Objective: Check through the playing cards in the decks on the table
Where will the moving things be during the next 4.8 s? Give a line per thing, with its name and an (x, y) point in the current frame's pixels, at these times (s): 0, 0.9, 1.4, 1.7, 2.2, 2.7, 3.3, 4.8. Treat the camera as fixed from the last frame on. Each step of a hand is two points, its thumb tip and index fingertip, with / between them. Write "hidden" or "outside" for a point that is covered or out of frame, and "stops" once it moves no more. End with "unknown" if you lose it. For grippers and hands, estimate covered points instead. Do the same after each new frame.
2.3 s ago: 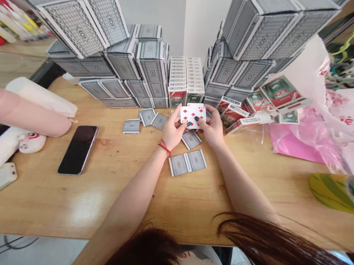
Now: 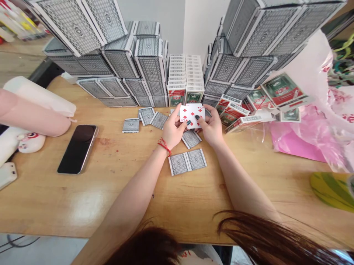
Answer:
left hand: (189, 122)/(182, 105) (190, 121)/(184, 105) (190, 124)/(185, 106) (191, 123)/(186, 106) (189, 124)/(185, 107) (189, 123)/(185, 108) (188, 121)/(183, 113) (190, 122)/(187, 111)
right hand: (197, 116)/(203, 107) (198, 116)/(204, 107) (196, 118)/(197, 116) (196, 118)/(197, 117) (195, 118)/(196, 117) (195, 119)/(196, 116) (194, 119)/(196, 117) (196, 117)/(203, 105)

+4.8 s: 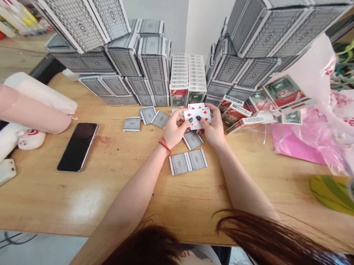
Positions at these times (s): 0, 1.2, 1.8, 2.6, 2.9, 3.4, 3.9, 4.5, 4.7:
left hand: (191, 121)/(189, 111) (181, 113)/(180, 113) (185, 115)/(185, 116) (184, 115)/(183, 114) (184, 117)/(183, 117) (183, 117)/(182, 115) (183, 116)/(182, 115) (183, 117)/(182, 116) (183, 117)/(181, 120)
right hand: (198, 117)/(205, 105) (197, 120)/(198, 121) (200, 116)/(201, 121) (196, 120)/(194, 121) stops

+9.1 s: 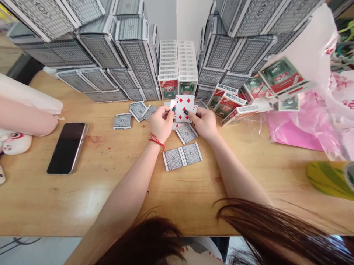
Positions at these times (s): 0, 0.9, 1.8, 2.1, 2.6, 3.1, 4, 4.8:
left hand: (174, 111)/(174, 112) (175, 114)/(176, 115) (173, 110)/(175, 105) (174, 109)/(175, 104) (174, 109)/(177, 107) (173, 111)/(174, 107) (173, 110)/(175, 108) (175, 112)/(178, 108)
right hand: (188, 113)/(186, 115) (190, 112)/(194, 122) (191, 112)/(201, 125) (191, 112)/(201, 124) (191, 112)/(202, 123) (186, 115)/(192, 125) stops

